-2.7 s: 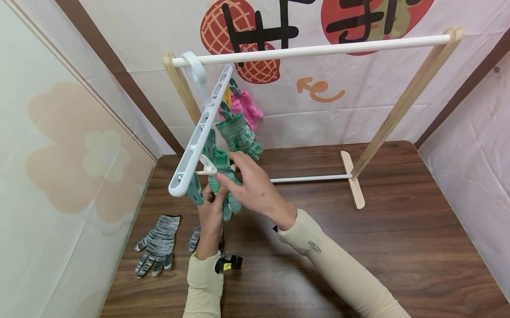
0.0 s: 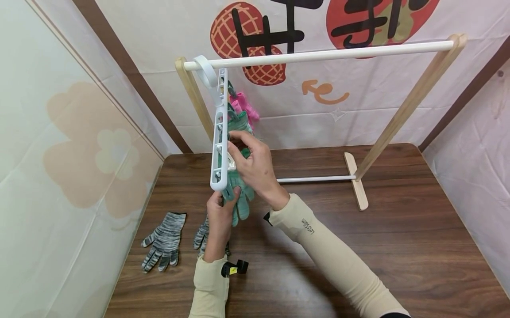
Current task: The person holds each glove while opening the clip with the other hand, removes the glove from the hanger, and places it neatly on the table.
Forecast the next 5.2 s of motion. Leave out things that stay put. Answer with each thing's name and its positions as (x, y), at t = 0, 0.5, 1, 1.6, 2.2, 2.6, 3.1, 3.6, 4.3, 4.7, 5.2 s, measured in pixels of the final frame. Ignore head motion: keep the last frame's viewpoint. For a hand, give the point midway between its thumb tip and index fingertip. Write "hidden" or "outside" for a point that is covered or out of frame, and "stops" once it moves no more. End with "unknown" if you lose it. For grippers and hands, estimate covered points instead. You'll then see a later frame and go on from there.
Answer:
green knit glove: (237, 193) (241, 194) (245, 200) (251, 199) (255, 203) (258, 209) (258, 215) (258, 217) (260, 223) (262, 226) (263, 228)
left hand: (228, 187) (233, 193) (239, 200) (244, 202) (246, 202) (249, 207) (247, 208) (246, 212) (247, 218) (250, 221) (249, 224)
right hand: (215, 140) (216, 139) (217, 139) (244, 149) (281, 153) (298, 154) (325, 154) (341, 154) (363, 159) stops

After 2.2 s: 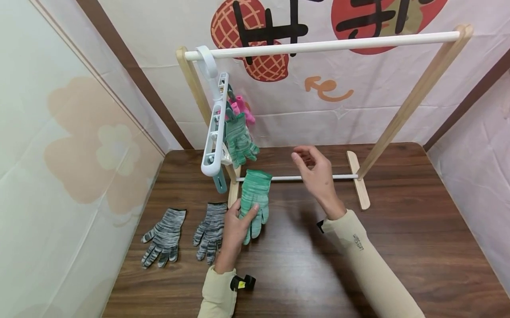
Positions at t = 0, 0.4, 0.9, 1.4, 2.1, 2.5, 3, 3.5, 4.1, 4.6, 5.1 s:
green knit glove: (256, 201) (258, 207) (258, 214) (259, 216) (260, 222) (262, 225) (263, 227) (257, 230) (262, 232) stops
left hand: (246, 201) (249, 205) (247, 207) (246, 210) (248, 217) (250, 220) (249, 223) (238, 224) (242, 231) (243, 230) (240, 218)
right hand: (282, 152) (300, 153) (328, 153) (344, 153) (367, 158) (363, 159) stops

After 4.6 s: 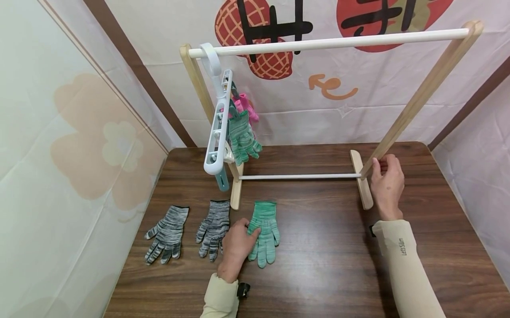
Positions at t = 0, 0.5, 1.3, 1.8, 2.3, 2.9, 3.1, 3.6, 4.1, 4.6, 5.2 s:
green knit glove: (243, 138) (243, 138) (243, 138) (243, 138) (244, 143) (252, 151) (253, 152) (258, 157) (261, 162) (259, 161) (256, 164)
pale blue clip hanger: (222, 112) (222, 112) (222, 112) (222, 112) (221, 114) (221, 113) (219, 112) (215, 110) (210, 104) stops
left hand: (245, 228) (242, 217) (233, 170) (229, 161) (243, 161) (247, 174) (250, 173) (252, 177) stops
right hand: (367, 160) (366, 159) (366, 159) (366, 158) (366, 158) (367, 159) (367, 160) (332, 166) (286, 155) (257, 140) (233, 129)

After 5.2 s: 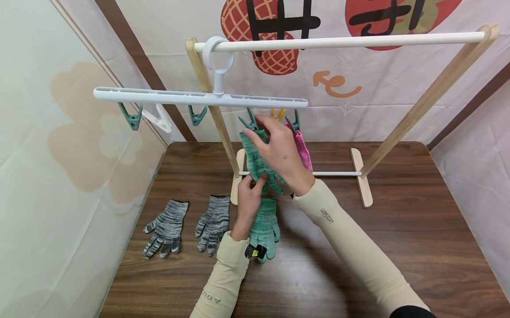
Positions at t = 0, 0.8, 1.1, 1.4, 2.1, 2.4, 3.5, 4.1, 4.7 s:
green knit glove: (258, 161) (261, 164) (263, 169) (265, 178) (279, 187) (283, 190) (299, 205) (305, 218) (306, 223)
pale blue clip hanger: (214, 100) (216, 101) (224, 101) (235, 101) stops
left hand: (256, 173) (258, 178) (259, 182) (260, 184) (274, 191) (278, 195) (290, 213) (292, 225) (288, 223)
right hand: (237, 125) (239, 123) (244, 124) (252, 127) (292, 131) (314, 137) (374, 153) stops

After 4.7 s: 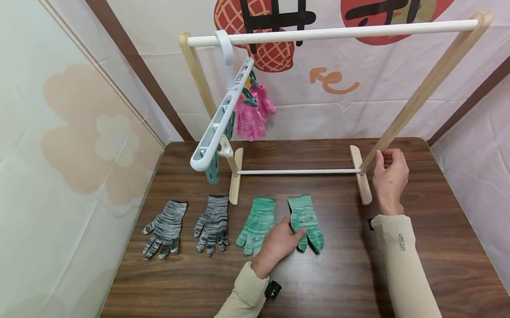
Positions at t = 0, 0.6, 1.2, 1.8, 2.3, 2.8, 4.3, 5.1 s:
left hand: (287, 222) (297, 228) (297, 233) stops
right hand: (370, 151) (371, 151) (371, 153) (369, 153) (329, 157) (291, 148) (254, 132) (247, 131)

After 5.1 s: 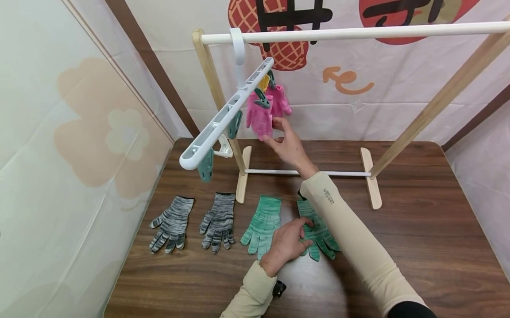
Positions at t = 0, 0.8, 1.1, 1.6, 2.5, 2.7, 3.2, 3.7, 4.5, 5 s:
pink knit glove: (261, 117) (259, 131) (264, 133) (275, 136) (288, 141) (288, 142) (292, 144) (290, 147) (291, 153) (302, 164)
pale blue clip hanger: (237, 102) (241, 104) (241, 100) (232, 95) stops
left hand: (303, 234) (303, 234) (303, 234) (301, 226) (255, 155) (257, 142) (270, 121) (274, 111) (279, 112) (282, 113)
right hand: (257, 129) (254, 134) (261, 138) (269, 143) (282, 149) (282, 150) (284, 151) (283, 152) (284, 156) (298, 168)

